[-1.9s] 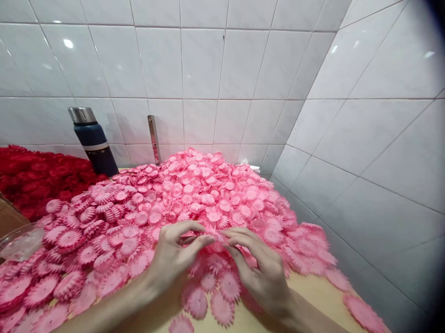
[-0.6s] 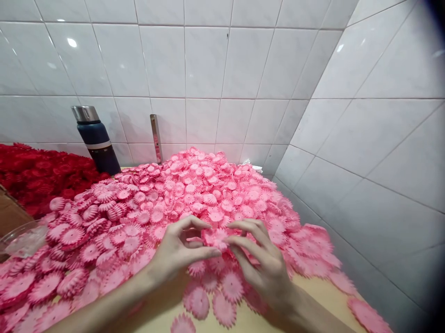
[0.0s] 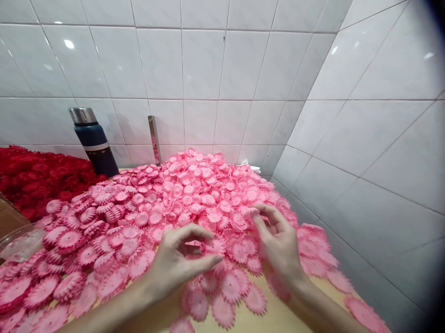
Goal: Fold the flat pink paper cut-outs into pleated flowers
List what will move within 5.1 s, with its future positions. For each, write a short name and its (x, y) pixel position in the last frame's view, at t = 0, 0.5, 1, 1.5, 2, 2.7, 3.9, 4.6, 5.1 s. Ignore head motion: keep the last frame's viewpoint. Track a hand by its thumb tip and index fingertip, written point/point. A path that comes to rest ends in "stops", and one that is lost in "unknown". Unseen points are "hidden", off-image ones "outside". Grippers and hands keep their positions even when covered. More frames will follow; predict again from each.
pink pleated paper flower cut-outs: (211, 247) (216, 241) (217, 249) (218, 255) (217, 253) (218, 253) (216, 258) (215, 255) (215, 249)
left hand: (221, 255)/(215, 241) (223, 254)/(218, 230) (221, 264)/(220, 241) (219, 268)/(221, 248) (217, 263)/(218, 241) (220, 264)/(219, 246) (210, 248)/(206, 237) (218, 264)/(216, 246) (213, 254)/(210, 237)
right hand: (250, 214)/(250, 208) (227, 245)/(221, 239) (225, 247)/(224, 245) (225, 253)/(227, 248) (226, 255)/(226, 249) (225, 253)/(231, 250) (220, 258)/(232, 269) (223, 257)/(232, 257) (225, 251)/(231, 251)

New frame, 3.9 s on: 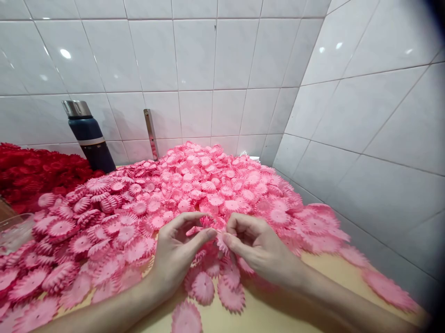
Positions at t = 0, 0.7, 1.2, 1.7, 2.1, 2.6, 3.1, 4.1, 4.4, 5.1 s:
left hand: (212, 226)/(206, 215) (221, 241)/(218, 223) (215, 232)/(211, 216) (219, 241)/(218, 221) (217, 234)/(209, 221) (223, 248)/(221, 215) (220, 238)/(225, 225) (219, 237)/(218, 211) (222, 239)/(222, 214) (224, 244)/(226, 218)
right hand: (223, 235)/(236, 246) (225, 230)/(235, 231) (227, 225)/(233, 226) (222, 229)/(225, 232) (225, 233)/(239, 244) (233, 236)/(249, 241) (228, 241)/(242, 244) (225, 230)/(228, 228) stops

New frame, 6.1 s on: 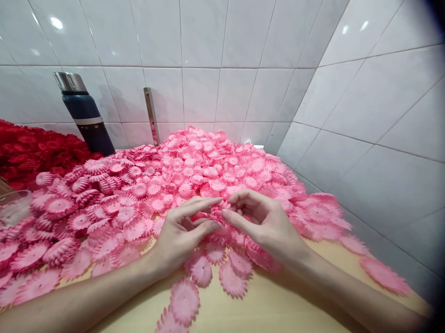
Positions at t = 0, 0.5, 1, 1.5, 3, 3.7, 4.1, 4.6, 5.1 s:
pink pleated paper flower cut-outs: (219, 215) (222, 215) (234, 224) (225, 224) (218, 215) (207, 211) (203, 200) (217, 214) (218, 219)
left hand: (222, 223)/(224, 199) (221, 221)/(219, 199) (222, 224)/(217, 196) (231, 244)/(231, 207) (219, 224)/(223, 200) (214, 214)/(216, 194) (212, 209)/(210, 189) (221, 225)/(223, 197) (223, 229)/(231, 199)
right hand: (225, 214)/(226, 212) (227, 219)/(238, 226) (233, 221)/(245, 224) (223, 220)/(224, 208) (219, 221)/(222, 223) (226, 218)/(222, 225) (231, 216)/(217, 216) (226, 213)/(226, 210) (225, 215)/(225, 211)

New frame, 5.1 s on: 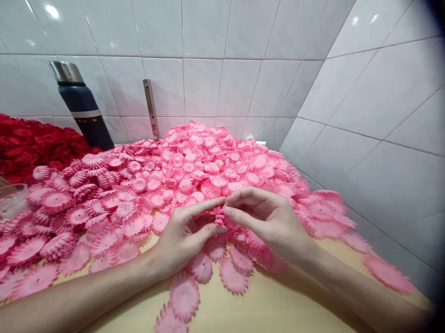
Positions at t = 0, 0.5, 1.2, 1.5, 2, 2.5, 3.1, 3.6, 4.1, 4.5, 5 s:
pink pleated paper flower cut-outs: (220, 216) (220, 208) (216, 205) (207, 200) (185, 184) (196, 177) (200, 187) (202, 189) (195, 185) (192, 183) (200, 186)
left hand: (224, 226)/(234, 195) (221, 216)/(224, 198) (210, 202)/(208, 193) (211, 211)/(206, 190) (193, 188)/(187, 178) (201, 192)/(191, 175) (209, 201)/(199, 185) (210, 202)/(205, 190) (194, 186)/(194, 179) (191, 183)/(196, 177) (206, 197)/(203, 180)
right hand: (226, 212)/(227, 207) (228, 209)/(231, 207) (231, 211)/(228, 208) (217, 203)/(215, 204) (195, 184)/(203, 188) (209, 179)/(218, 179) (204, 192)/(223, 178) (212, 195)/(222, 184) (211, 175)/(212, 168) (201, 189)/(212, 195) (201, 183)/(213, 196)

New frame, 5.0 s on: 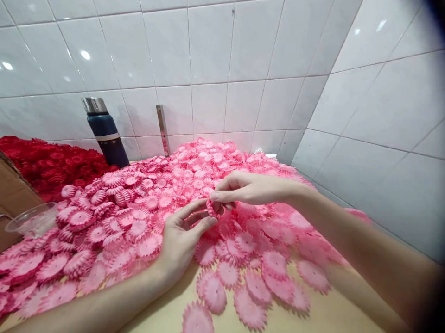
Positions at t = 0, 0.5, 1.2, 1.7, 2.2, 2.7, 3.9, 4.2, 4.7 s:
left hand: (218, 217)/(214, 200) (217, 216)/(212, 201) (215, 214)/(206, 198) (214, 211)/(208, 201) (216, 214)/(211, 200) (215, 214)/(211, 200) (210, 210)/(201, 202) (206, 208)/(202, 204) (211, 211)/(212, 214)
right hand: (212, 204)/(225, 217) (217, 207)/(218, 217) (222, 205)/(225, 213) (217, 203)/(222, 210) (214, 204)/(218, 212) (214, 204)/(219, 212) (213, 214)/(214, 200) (213, 220)/(221, 196) (213, 224)/(223, 203)

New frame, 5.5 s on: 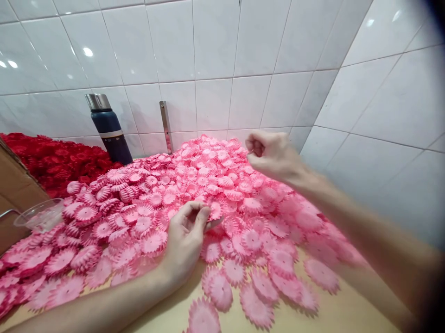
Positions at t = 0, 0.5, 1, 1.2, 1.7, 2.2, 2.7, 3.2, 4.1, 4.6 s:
pink pleated paper flower cut-outs: (211, 211) (215, 204) (217, 205) (219, 202) (216, 201) (211, 193) (214, 198) (219, 203) stops
left hand: (212, 207)/(213, 215) (216, 208)/(220, 201) (218, 212)/(219, 210) (218, 211)/(219, 209) (214, 205)/(213, 198) (214, 205)/(210, 195) (218, 210)/(212, 195) (223, 214)/(219, 200) (222, 212)/(216, 203) (217, 208)/(216, 200)
right hand: (247, 162)/(251, 160) (218, 204)/(232, 203) (240, 157)/(241, 167) (242, 148)/(250, 145) (226, 200)/(222, 194) (217, 213)/(218, 215) (224, 203)/(225, 196) (224, 208)/(226, 199) (227, 213)/(227, 201) (231, 203)/(231, 197)

